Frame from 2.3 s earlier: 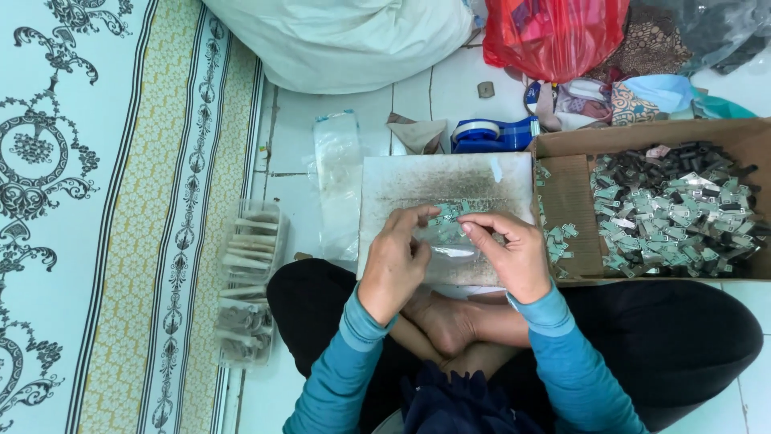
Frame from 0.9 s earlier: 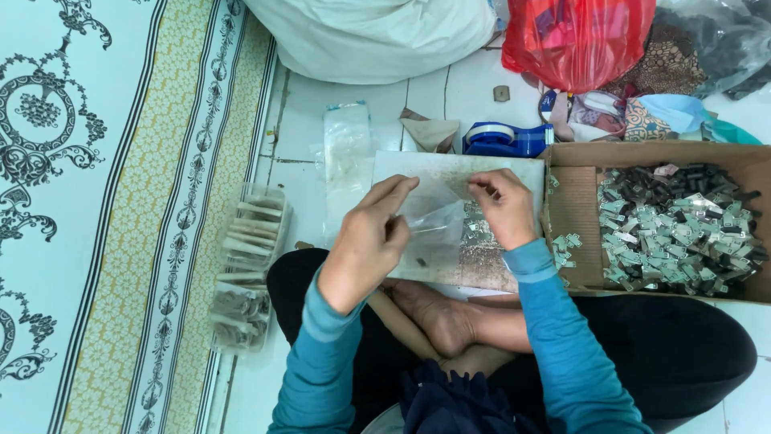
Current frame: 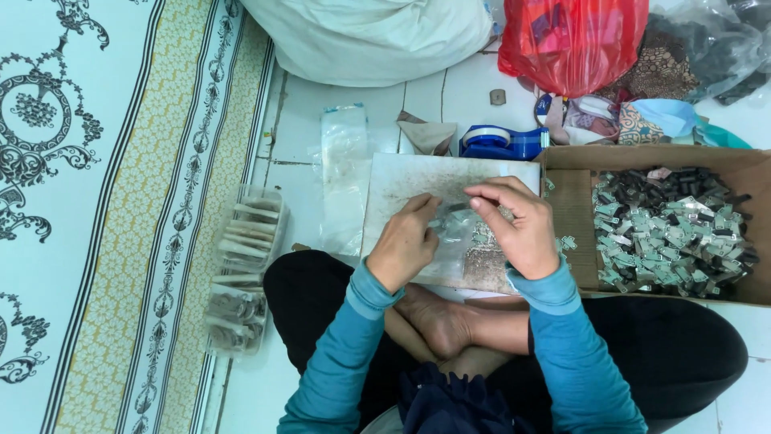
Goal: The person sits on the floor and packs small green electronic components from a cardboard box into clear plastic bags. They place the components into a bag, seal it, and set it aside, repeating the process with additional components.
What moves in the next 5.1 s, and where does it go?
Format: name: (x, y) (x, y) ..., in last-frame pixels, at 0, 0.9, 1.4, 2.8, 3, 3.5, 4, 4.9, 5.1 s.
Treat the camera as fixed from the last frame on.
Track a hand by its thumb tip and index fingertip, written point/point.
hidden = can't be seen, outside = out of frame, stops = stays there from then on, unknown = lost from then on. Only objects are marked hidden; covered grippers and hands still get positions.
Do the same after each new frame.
clear plastic bag: (447, 245) (446, 242) (406, 211) (426, 206) (449, 212) (415, 202) (446, 206) (458, 212) (468, 216)
small green electronic component: hidden hidden hidden (476, 197) (483, 179) hidden hidden hidden hidden
small green electronic component: hidden hidden hidden hidden hidden hidden hidden (499, 190) (477, 198)
left hand: (433, 229)/(439, 197) (433, 228)/(441, 197) (371, 228)/(380, 176) (402, 219)/(410, 174) (432, 221)/(440, 187) (390, 220)/(396, 170) (428, 215)/(433, 181) (441, 220)/(449, 186) (450, 222)/(458, 189)
right hand: (471, 198)/(467, 186) (483, 184)/(482, 175) (451, 213)/(446, 209) (478, 197)/(479, 192) (491, 183)/(494, 174) (467, 209)/(466, 203) (481, 180)/(485, 170) (504, 194)/(507, 186) (491, 192)/(489, 181)

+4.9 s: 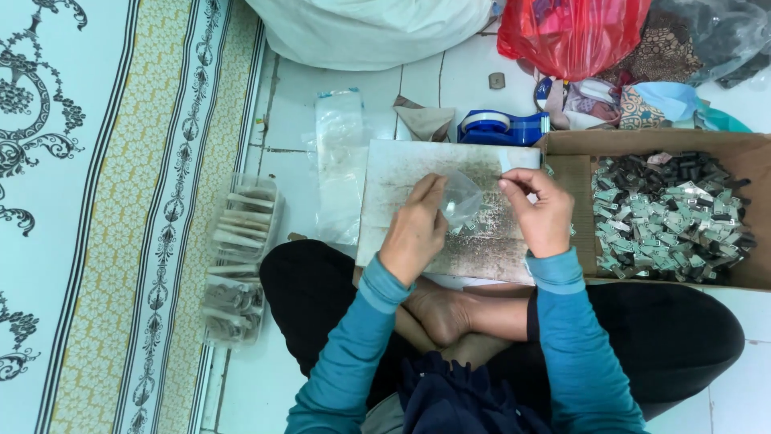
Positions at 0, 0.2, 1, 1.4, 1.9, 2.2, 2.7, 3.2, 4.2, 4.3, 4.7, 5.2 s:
clear plastic bag: (455, 203) (466, 206) (443, 198) (459, 208) (416, 193) (449, 205) (443, 202) (427, 186) (456, 210) (453, 204) (423, 182) (456, 209)
small green electronic component: (496, 178) (475, 188) hidden hidden hidden hidden hidden hidden hidden hidden hidden hidden
small green electronic component: hidden hidden (504, 198) (467, 197) hidden hidden hidden hidden hidden hidden hidden hidden
left hand: (438, 211)/(446, 175) (447, 212)/(455, 178) (420, 212)/(430, 171) (437, 213)/(443, 180) (387, 213)/(394, 158) (433, 211)/(438, 174) (420, 211)/(424, 168) (404, 205)/(411, 154) (449, 221)/(454, 185) (441, 214)/(447, 178) (393, 206)/(402, 150) (444, 218)/(449, 182)
right hand: (502, 183)/(505, 174) (488, 182)/(487, 170) (504, 201)/(507, 194) (487, 189)/(493, 173) (457, 210)/(461, 198) (481, 190)/(486, 185) (484, 181)/(487, 172) (470, 215)/(470, 209) (491, 199)/(493, 188) (496, 190)/(498, 178) (474, 213)/(471, 201) (494, 187)/(500, 178)

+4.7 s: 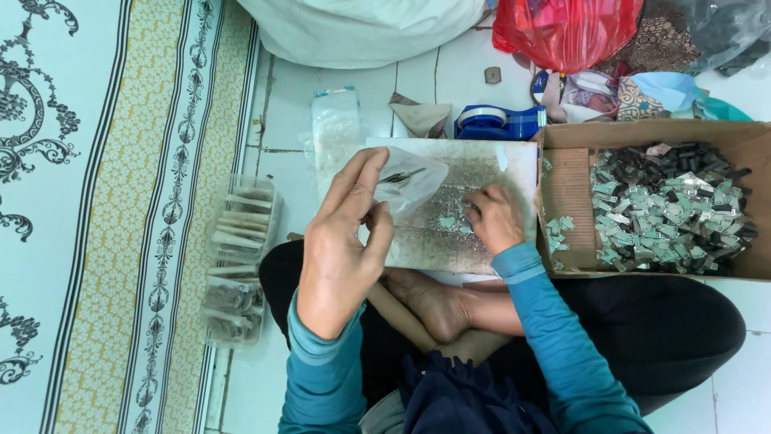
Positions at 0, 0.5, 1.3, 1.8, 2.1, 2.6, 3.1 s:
clear plastic bag: (407, 181) (448, 207) (436, 189) (441, 209) (441, 208) (412, 185) (445, 203)
small green electronic component: hidden hidden hidden (491, 195) (464, 195) hidden hidden
left hand: (378, 206)/(384, 150) (435, 216)/(440, 180) (418, 204)/(425, 162) (439, 224)/(445, 190) (443, 222)/(450, 186) (390, 207)/(392, 153) (433, 214)/(439, 177)
right hand: (469, 209)/(466, 197) (484, 184)/(490, 174) (467, 220)/(469, 211) (495, 198)/(497, 191) (468, 194)/(466, 185) (480, 188)/(479, 178) (488, 183)/(491, 174)

